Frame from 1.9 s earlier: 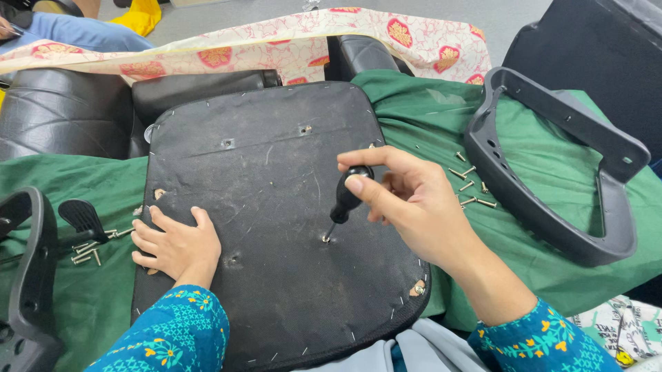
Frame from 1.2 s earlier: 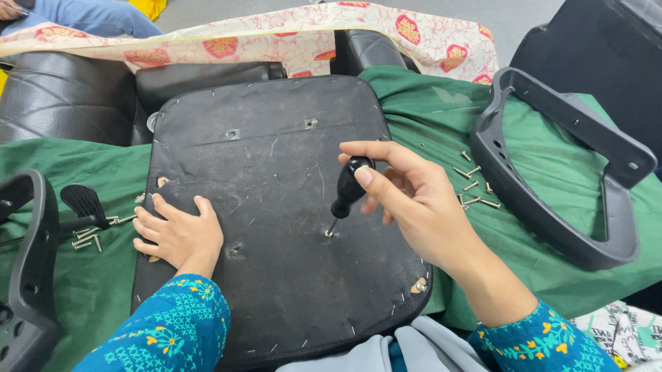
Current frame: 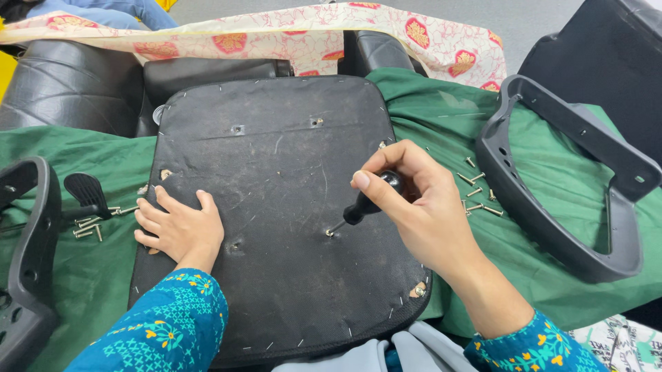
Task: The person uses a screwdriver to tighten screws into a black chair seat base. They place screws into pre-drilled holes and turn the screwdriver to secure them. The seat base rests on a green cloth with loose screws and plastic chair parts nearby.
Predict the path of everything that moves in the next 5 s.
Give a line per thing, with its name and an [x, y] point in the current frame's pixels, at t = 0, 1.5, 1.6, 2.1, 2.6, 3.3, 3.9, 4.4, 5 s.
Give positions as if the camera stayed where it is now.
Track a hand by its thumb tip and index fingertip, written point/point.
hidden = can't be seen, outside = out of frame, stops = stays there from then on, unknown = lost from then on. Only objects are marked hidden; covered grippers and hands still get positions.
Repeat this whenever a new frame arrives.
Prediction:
black-handled screwdriver: [362, 206] [354, 212] [354, 211] [348, 211] [343, 206] [352, 210] [352, 213] [346, 205] [351, 208]
right hand: [360, 180]/[369, 177] [355, 190]/[372, 179] [353, 190]/[356, 182] [348, 193]/[367, 179] [371, 192]/[342, 167] [355, 187]/[356, 183] [350, 196]/[374, 180] [370, 185]/[354, 163] [376, 192]/[352, 167]

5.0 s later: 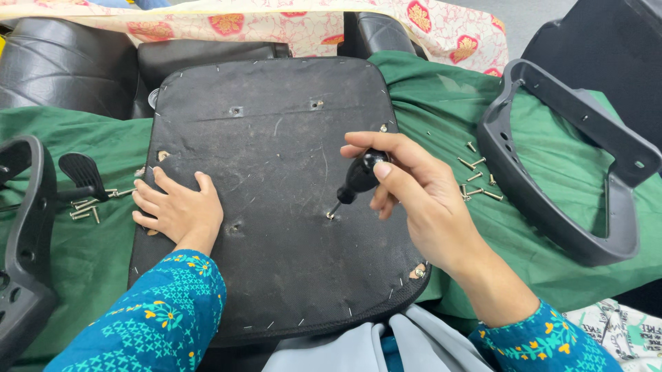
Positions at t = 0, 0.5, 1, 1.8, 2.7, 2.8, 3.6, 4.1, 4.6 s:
black-handled screwdriver: [353, 186] [359, 187] [355, 192] [358, 182] [399, 172] [388, 183] [365, 200] stops
left hand: [198, 176]/[152, 170] [198, 176]/[152, 168] [199, 177]/[153, 169] [343, 225]/[329, 209] [334, 218]/[334, 211] [333, 219]/[336, 211] [328, 221]/[335, 215] [335, 217]/[328, 215] [327, 213]/[324, 195]
right hand: [379, 170]/[355, 145] [363, 164]/[354, 161] [353, 178]/[379, 166] [368, 174]/[368, 138] [432, 182]/[411, 174] [418, 192]/[396, 180] [377, 220]/[362, 203] stops

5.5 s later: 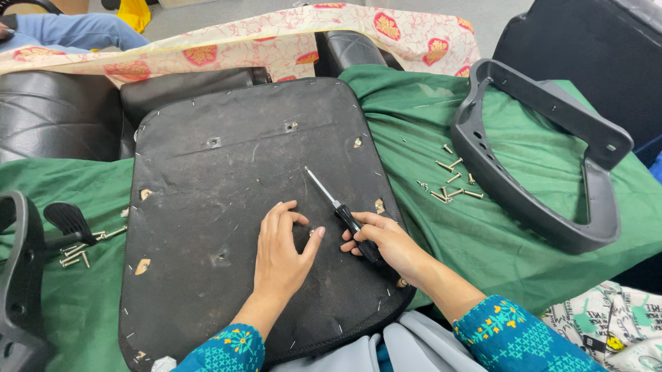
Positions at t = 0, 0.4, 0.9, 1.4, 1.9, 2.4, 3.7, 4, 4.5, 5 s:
left hand: [319, 232]/[302, 222] [315, 236]/[309, 231] [315, 231]/[303, 217] [314, 238]/[313, 232] [319, 230]/[306, 228] [312, 240]/[316, 235] [315, 232]/[300, 232] [313, 237]/[307, 234] [312, 231]/[298, 230] [311, 240]/[306, 234]

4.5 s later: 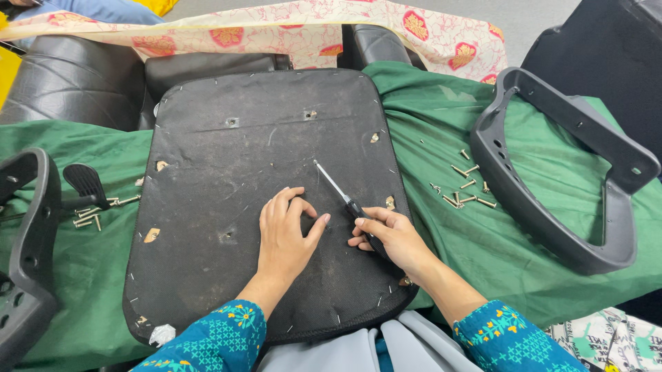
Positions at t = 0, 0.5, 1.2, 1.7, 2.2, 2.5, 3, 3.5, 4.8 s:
left hand: [324, 218]/[310, 216] [322, 226]/[318, 220] [325, 222]/[315, 220] [323, 228]/[321, 206] [325, 225]/[316, 220] [321, 232]/[321, 224] [327, 221]/[312, 219] [323, 229]/[323, 217] [322, 226]/[314, 223]

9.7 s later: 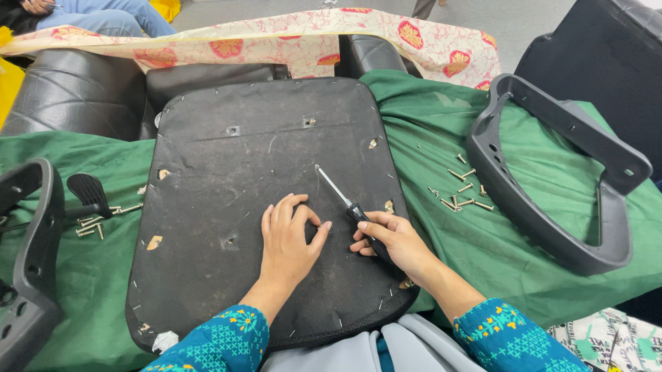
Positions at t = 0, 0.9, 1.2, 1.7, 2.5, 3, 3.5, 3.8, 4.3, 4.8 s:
left hand: [328, 226]/[314, 222] [328, 226]/[319, 209] [333, 224]/[318, 217] [324, 232]/[327, 221] [323, 232]/[325, 225] [329, 222]/[316, 219] [317, 232]/[327, 216] [329, 222]/[321, 215] [317, 231]/[320, 211] [332, 224]/[320, 218]

